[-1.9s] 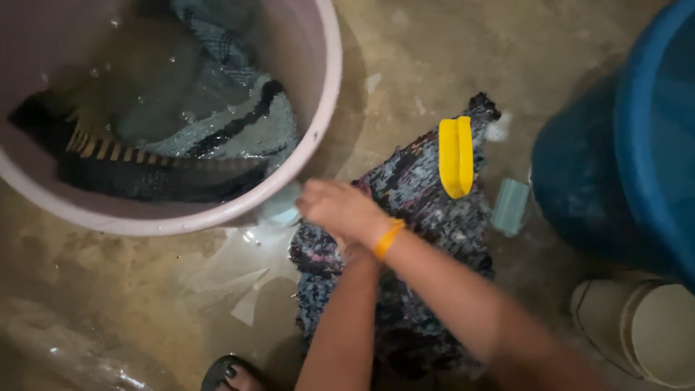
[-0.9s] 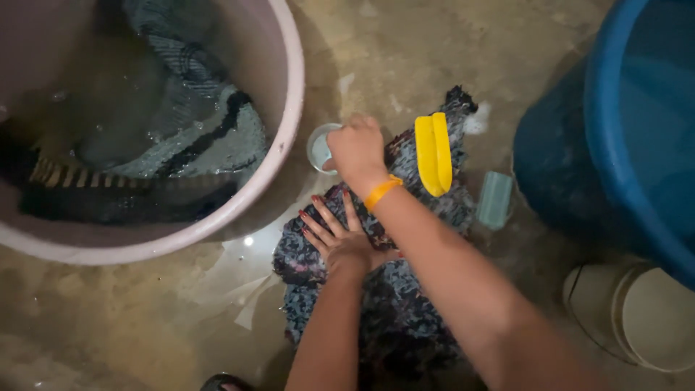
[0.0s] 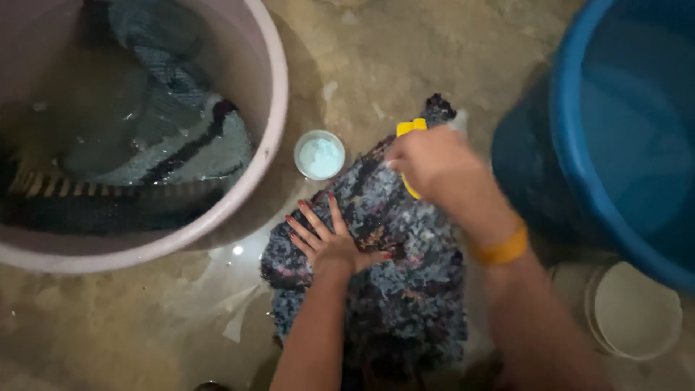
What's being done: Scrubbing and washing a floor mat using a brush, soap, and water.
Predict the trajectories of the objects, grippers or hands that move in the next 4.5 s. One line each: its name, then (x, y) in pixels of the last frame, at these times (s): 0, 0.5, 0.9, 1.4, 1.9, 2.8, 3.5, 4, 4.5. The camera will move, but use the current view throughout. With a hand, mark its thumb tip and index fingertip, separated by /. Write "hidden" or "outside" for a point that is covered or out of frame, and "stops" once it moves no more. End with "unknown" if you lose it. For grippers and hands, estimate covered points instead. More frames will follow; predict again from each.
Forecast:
yellow scrub brush: (410, 152) (410, 152) (410, 152) (410, 152) (407, 151) (382, 190) (381, 177) (371, 201) (380, 181)
left hand: (391, 257)/(324, 194) (388, 261)/(322, 197) (388, 259)/(321, 195) (386, 252)/(323, 197) (404, 174)/(391, 139) (398, 195)/(378, 179) (402, 185)/(387, 168) (393, 208)/(371, 196) (402, 185)/(384, 169)
right hand: (396, 165)/(395, 161) (414, 156)/(416, 143) (395, 188)/(386, 177) (386, 247)/(384, 214) (386, 260)/(384, 228) (384, 255)/(395, 223) (391, 251)/(403, 229) (384, 254)/(397, 229) (376, 259)/(391, 229)

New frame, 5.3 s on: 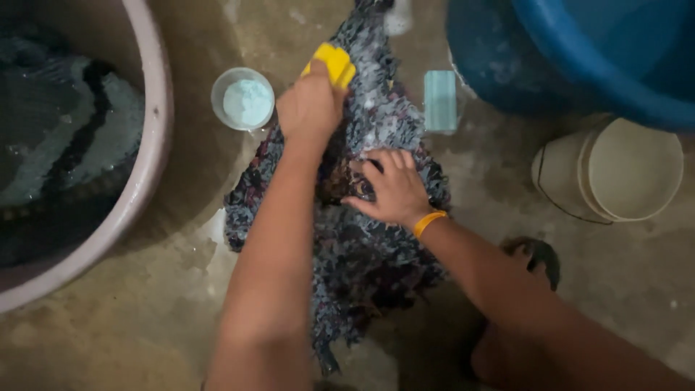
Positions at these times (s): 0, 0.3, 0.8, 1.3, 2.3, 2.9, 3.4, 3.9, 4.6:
yellow scrub brush: (321, 78) (336, 122) (345, 99) (347, 129) (339, 136) (332, 125) (296, 103) (316, 84) (315, 97)
left hand: (346, 91)/(320, 75) (358, 135)/(336, 120) (363, 119)/(336, 93) (364, 138)/(343, 118) (359, 149)/(337, 131) (353, 135)/(328, 117) (310, 102)/(303, 97) (344, 100)/(318, 85) (344, 104)/(312, 97)

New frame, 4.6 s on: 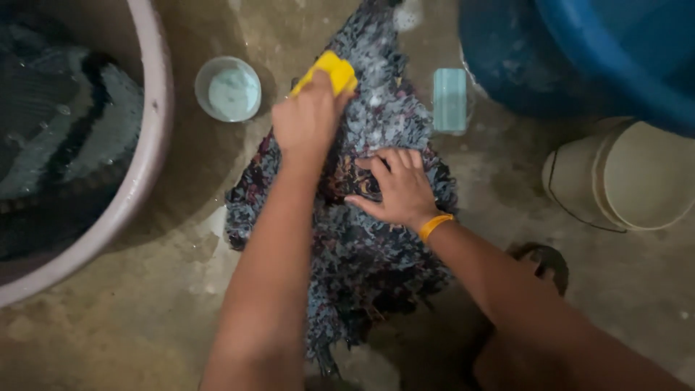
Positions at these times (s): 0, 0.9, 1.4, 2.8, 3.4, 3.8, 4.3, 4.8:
yellow scrub brush: (321, 85) (332, 150) (322, 131) (276, 158) (377, 65) (284, 168) (412, 71) (306, 121)
left hand: (352, 93)/(319, 85) (359, 153)/(328, 148) (343, 128)/(312, 126) (280, 185)/(253, 158) (277, 192)/(252, 157) stops
right hand: (350, 200)/(362, 159) (348, 201)/(361, 164) (349, 202)/(363, 164) (268, 185)/(242, 147) (360, 87)/(357, 33) (275, 188)/(251, 155) (383, 80)/(396, 30) (301, 145)/(278, 108)

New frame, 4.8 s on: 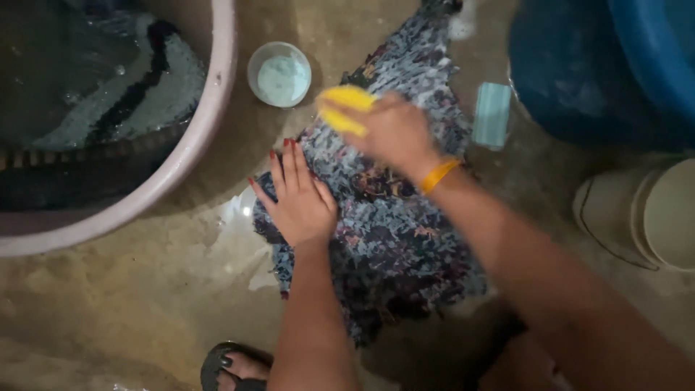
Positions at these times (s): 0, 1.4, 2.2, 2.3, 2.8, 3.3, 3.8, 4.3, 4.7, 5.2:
yellow scrub brush: (353, 113) (331, 143) (350, 146) (364, 144) (375, 163) (450, 157) (383, 161) (381, 159) (308, 164) (332, 144)
left hand: (315, 180)/(294, 143) (319, 181)/(296, 149) (329, 172)/(291, 143) (327, 173)/(292, 145) (321, 173)/(291, 143) (315, 180)/(292, 142) (316, 181)/(293, 145) (296, 193)/(259, 171) (298, 193)/(264, 169) (305, 199)/(282, 164)
right hand: (344, 136)/(328, 98) (315, 164)/(302, 120) (331, 168)/(326, 121) (346, 164)/(343, 121) (358, 184)/(367, 131) (429, 162)/(443, 120) (366, 174)/(371, 130) (363, 169)/(370, 123) (301, 182)/(280, 153) (324, 164)/(317, 114)

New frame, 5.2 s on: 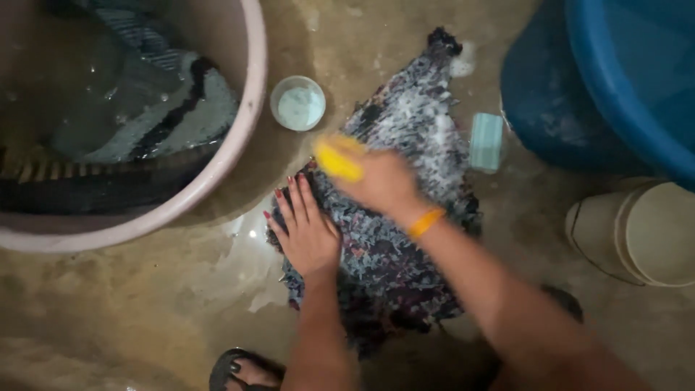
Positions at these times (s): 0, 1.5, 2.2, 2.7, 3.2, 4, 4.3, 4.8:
dark multicolored shaggy mat: (382, 206) (382, 206) (382, 206) (382, 206) (404, 208) (379, 207) (377, 205) (372, 188)
yellow scrub brush: (345, 160) (441, 59) (449, 58) (497, 51) stops
left hand: (317, 212)/(297, 178) (323, 207)/(294, 183) (324, 209)/(296, 183) (328, 214)/(295, 185) (355, 184)/(326, 178) (346, 179)/(335, 189) (327, 175)/(302, 165) (366, 175)/(350, 148)
right hand: (336, 180)/(332, 136) (424, 81)/(428, 33) (433, 64)/(454, 31) (441, 81)/(421, 55) (425, 90)/(418, 77) (433, 236)/(438, 212) (407, 143)/(411, 112) (369, 173)/(385, 146)

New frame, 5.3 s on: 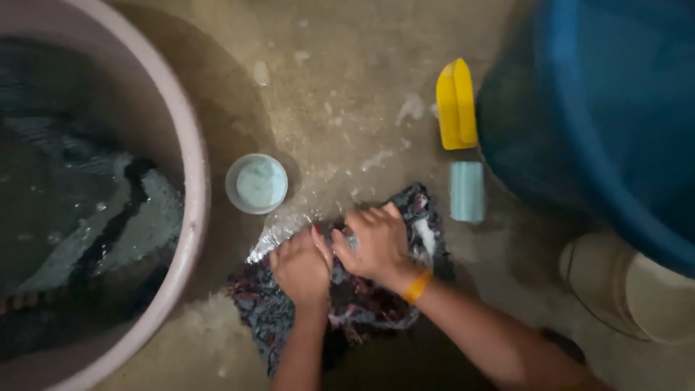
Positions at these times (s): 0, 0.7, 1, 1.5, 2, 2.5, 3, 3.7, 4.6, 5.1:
dark multicolored shaggy mat: (339, 274) (345, 287) (346, 280) (347, 307) (378, 347) (539, 386) (372, 286) (394, 276) (386, 216) (379, 230)
left hand: (313, 231)/(308, 231) (310, 225)/(309, 236) (311, 223)/(310, 232) (369, 341)/(321, 298) (320, 286)/(302, 282) (405, 310)/(367, 299) outside/(389, 358) (320, 247)/(299, 229) (293, 158)/(253, 117) (288, 211)/(257, 164)
right hand: (336, 233)/(351, 227) (336, 235)/(353, 232) (336, 233)/(353, 228) (408, 268)/(441, 233) (473, 257)/(449, 227) (633, 320)/(537, 244) (448, 335)/(460, 317) (408, 161)/(419, 157) (428, 150)/(453, 107) (368, 292)/(376, 230)

